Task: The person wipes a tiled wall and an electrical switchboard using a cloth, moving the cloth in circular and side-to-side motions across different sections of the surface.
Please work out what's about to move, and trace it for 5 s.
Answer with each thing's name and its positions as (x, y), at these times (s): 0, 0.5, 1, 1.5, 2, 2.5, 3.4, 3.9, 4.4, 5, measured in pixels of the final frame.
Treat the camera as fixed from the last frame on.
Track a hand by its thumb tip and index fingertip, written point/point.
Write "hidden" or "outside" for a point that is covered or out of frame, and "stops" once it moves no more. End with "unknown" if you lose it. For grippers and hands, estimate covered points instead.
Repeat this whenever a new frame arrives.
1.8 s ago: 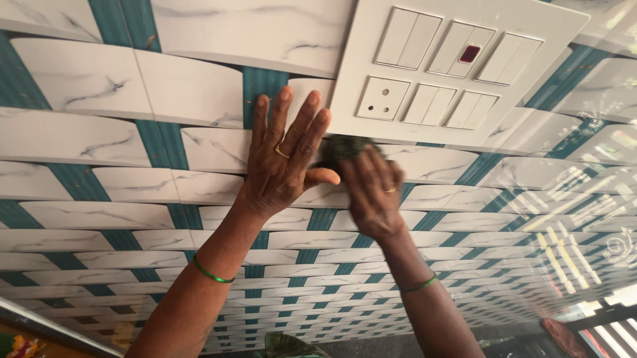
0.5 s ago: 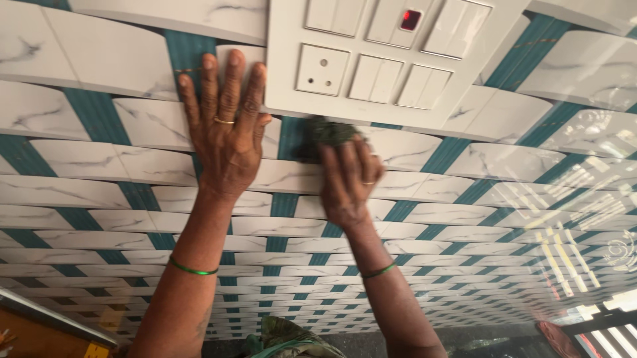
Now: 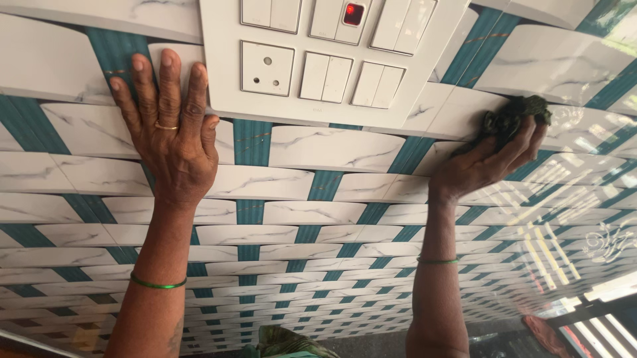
dark green cloth: (513, 116) (497, 3) (592, 65) (284, 202) (394, 200) (229, 267) (298, 280) (322, 288) (402, 277) (332, 228)
left hand: (216, 117)/(202, 67) (211, 118)/(202, 70) (208, 120)/(199, 71) (210, 121)/(205, 81) (214, 218)/(197, 181) (219, 224)/(201, 190) (229, 255)/(216, 227) (264, 282)/(272, 265) (261, 281)/(269, 271) (253, 284)/(257, 272)
right hand: (496, 137)/(524, 117) (520, 7)/outside (580, 72)/(608, 45) (295, 224)/(283, 202) (396, 216)/(399, 202) (235, 292)/(225, 274) (304, 296)/(299, 290) (329, 296)/(326, 289) (400, 279)/(415, 277) (335, 254)/(342, 233)

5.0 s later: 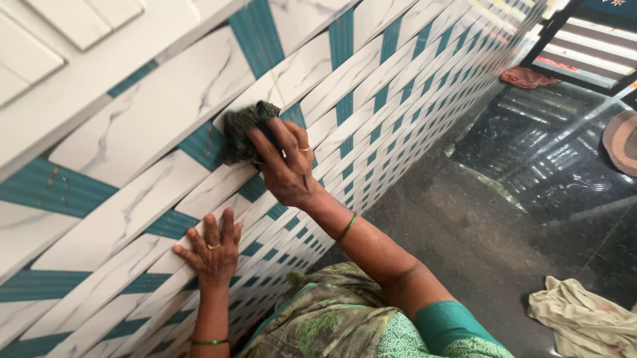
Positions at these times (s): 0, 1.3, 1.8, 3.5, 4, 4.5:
dark green cloth: (248, 131) (318, 22) (341, 2) hidden (306, 62) (356, 87)
left hand: (239, 221)/(228, 212) (307, 87)/(292, 31) (287, 90)/(285, 32) (279, 86)/(258, 20) (279, 100)/(281, 35) (273, 76)/(297, 48)
right hand: (272, 151)/(256, 130) (314, 51)/(326, 26) (332, 32)/(347, 2) unknown

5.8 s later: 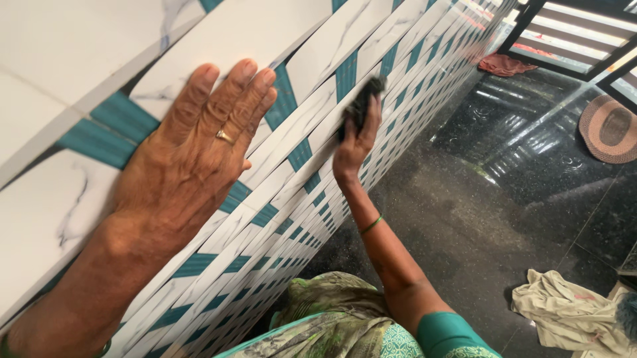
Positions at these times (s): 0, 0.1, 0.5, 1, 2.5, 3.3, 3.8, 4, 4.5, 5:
dark green cloth: (362, 101) (356, 79) (376, 115) (339, 75) hidden hidden hidden hidden outside hidden
left hand: (248, 163)/(266, 90) (249, 166)/(264, 93) (250, 176)/(261, 102) (246, 192)/(271, 121) (153, 160)/(55, 96) (150, 171)/(61, 104) (120, 128)/(104, 56) (140, 131)/(119, 65) (150, 118)/(125, 56) (107, 260)/(40, 217)
right hand: (350, 124)/(369, 100) (348, 109)/(365, 82) (366, 126)/(381, 111) (320, 116)/(338, 81) outside unknown

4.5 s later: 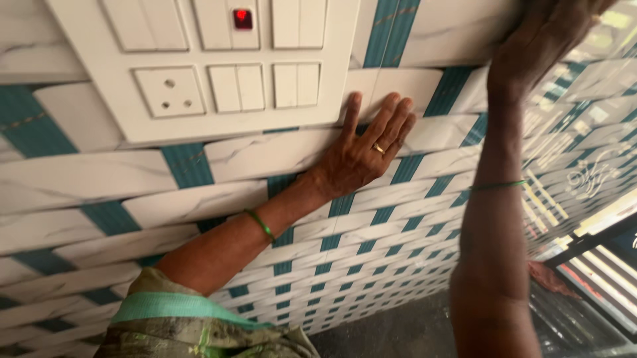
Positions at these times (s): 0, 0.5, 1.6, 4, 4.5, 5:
dark green cloth: (527, 16) hidden hidden hidden hidden (235, 131)
left hand: (389, 140)/(412, 117) (286, 190)/(311, 149) (295, 192)/(305, 164) outside unknown
right hand: (540, 3)/outside (352, 172)/(344, 153) (315, 158)/(310, 139) (275, 146)/(299, 114) (275, 146)/(299, 113) (271, 142)/(290, 115)

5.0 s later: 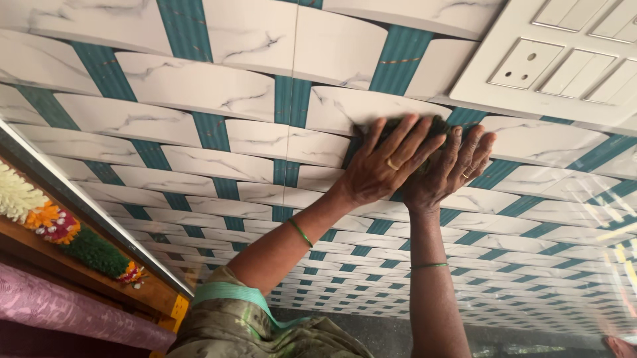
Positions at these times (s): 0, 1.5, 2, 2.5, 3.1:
dark green cloth: (403, 130) (300, 150) (203, 152) (408, 150) (323, 46)
left hand: (418, 159)/(436, 134) (305, 170)/(309, 148) (224, 158)/(193, 143) (396, 169)/(413, 154) (346, 67)/(322, 35)
right hand: (428, 149)/(457, 128) (404, 149)/(431, 125) (500, 164)/(521, 140) (454, 137)/(484, 110) (451, 140)/(475, 117)

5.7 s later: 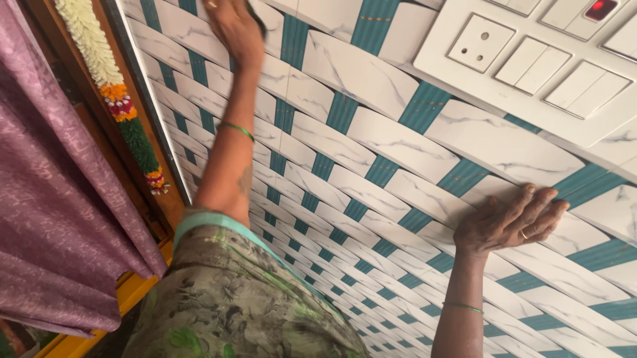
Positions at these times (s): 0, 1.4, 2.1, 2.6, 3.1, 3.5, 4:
dark green cloth: (254, 18) (580, 180) outside outside outside (592, 183) outside
left hand: (243, 2)/outside (500, 180)/(536, 138) (510, 185)/(537, 139) (504, 178)/(538, 146) (502, 177)/(534, 145) (501, 181)/(532, 149) (480, 194)/(512, 162)
right hand: (497, 197)/(532, 183) (557, 187)/(595, 172) outside unknown

